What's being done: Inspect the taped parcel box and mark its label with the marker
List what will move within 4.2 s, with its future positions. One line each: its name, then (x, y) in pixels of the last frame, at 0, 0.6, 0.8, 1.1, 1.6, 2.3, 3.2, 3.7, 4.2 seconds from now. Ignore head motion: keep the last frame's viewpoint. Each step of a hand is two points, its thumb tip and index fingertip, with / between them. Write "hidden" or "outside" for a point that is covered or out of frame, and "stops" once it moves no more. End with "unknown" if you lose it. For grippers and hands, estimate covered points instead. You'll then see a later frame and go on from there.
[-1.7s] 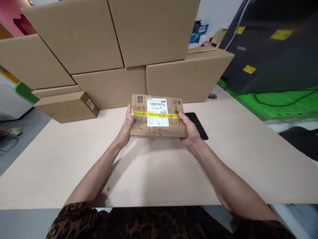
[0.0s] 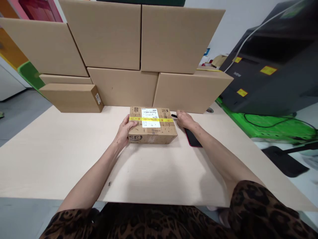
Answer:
black marker pen: (175, 116) (178, 124) (171, 125) (170, 125) (188, 120) hidden hidden hidden hidden
smartphone with red edge: (192, 137) (192, 137) (192, 137) (192, 137) (192, 137) (193, 133) (186, 132) (196, 132) (166, 134)
left hand: (139, 122)/(136, 116) (140, 123)/(137, 116) (140, 123)/(137, 116) (140, 123)/(138, 116) (141, 123)/(138, 117) (141, 122)/(138, 117) (141, 121)/(128, 111) (148, 129)/(143, 114) (167, 145)/(161, 129)
right hand: (172, 113)/(174, 110) (172, 121)/(179, 122) (164, 121)/(167, 129) (162, 122)/(167, 131) (183, 119)/(179, 116) (186, 132)/(198, 124) (180, 132)/(192, 126) (199, 129)/(202, 133) (172, 134)/(171, 129)

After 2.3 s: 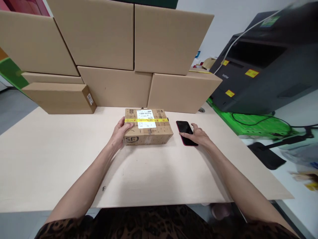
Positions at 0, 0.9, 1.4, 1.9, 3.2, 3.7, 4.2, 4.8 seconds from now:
cardboard parcel with yellow tape: (147, 126) (146, 126) (140, 127) stops
smartphone with red edge: (186, 133) (180, 131) (190, 132) (162, 135) (159, 132) (159, 132) (173, 131) (184, 131)
left hand: (135, 123)/(132, 118) (135, 122)/(122, 112) (143, 130)/(137, 116) (162, 146)/(156, 130) (158, 145)/(152, 128) (157, 145)/(151, 129) (160, 151)/(154, 130) (161, 154)/(158, 135)
right hand: (180, 132)/(191, 124) (174, 132)/(185, 125) (192, 129)/(195, 132) (167, 135)/(166, 130) (166, 139)/(165, 130) (167, 145)/(161, 144) unknown

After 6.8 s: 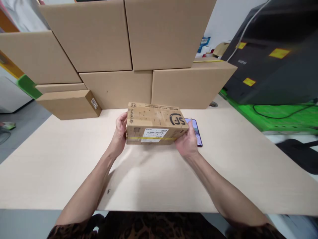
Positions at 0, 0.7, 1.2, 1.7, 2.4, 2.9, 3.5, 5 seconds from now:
cardboard parcel with yellow tape: (156, 124) (151, 128) (156, 132) (154, 131) (155, 128) (161, 121) (163, 128) (158, 141)
left hand: (118, 122)/(131, 114) (126, 118)/(129, 119) (131, 144)/(129, 110) (119, 120)/(126, 117) (137, 139)/(127, 122) (128, 133)/(132, 113) (134, 134)/(137, 121) (141, 138)/(129, 111)
right hand: (189, 119)/(177, 117) (176, 124)/(172, 121) (177, 128)/(174, 124) (161, 151)/(181, 118) (190, 122)/(171, 121) (184, 130)/(186, 112) (178, 141)/(195, 108) (166, 137)/(164, 121)

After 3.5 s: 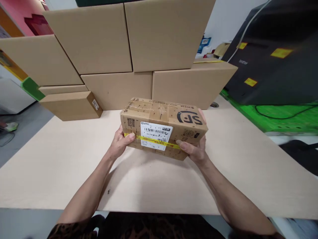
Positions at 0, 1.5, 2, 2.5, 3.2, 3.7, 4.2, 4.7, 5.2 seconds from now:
cardboard parcel with yellow tape: (162, 129) (157, 141) (154, 129) (159, 134) (162, 129) (148, 141) (165, 130) (160, 134) (157, 130)
left hand: (134, 134)/(137, 121) (141, 139)/(129, 112) (131, 133)/(132, 114) (124, 135)/(138, 119) (151, 147)/(150, 129) (122, 120)/(130, 117) (118, 136)/(142, 116) (147, 135)/(140, 118) (141, 150)/(138, 118)
right hand: (178, 142)/(195, 109) (166, 137)/(164, 122) unknown

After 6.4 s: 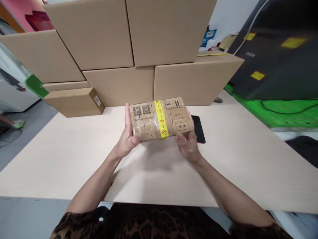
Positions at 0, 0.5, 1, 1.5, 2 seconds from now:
cardboard parcel with yellow tape: (160, 119) (150, 127) (153, 133) (156, 139) (157, 127)
left hand: (137, 137)/(132, 102) (160, 154)/(143, 121) (164, 158)/(168, 144) (168, 162)/(179, 160) (156, 148)/(167, 149)
right hand: (175, 133)/(182, 107) (170, 136)/(174, 112) (183, 120)/(179, 111) (175, 120)/(174, 116) (179, 121)/(172, 121)

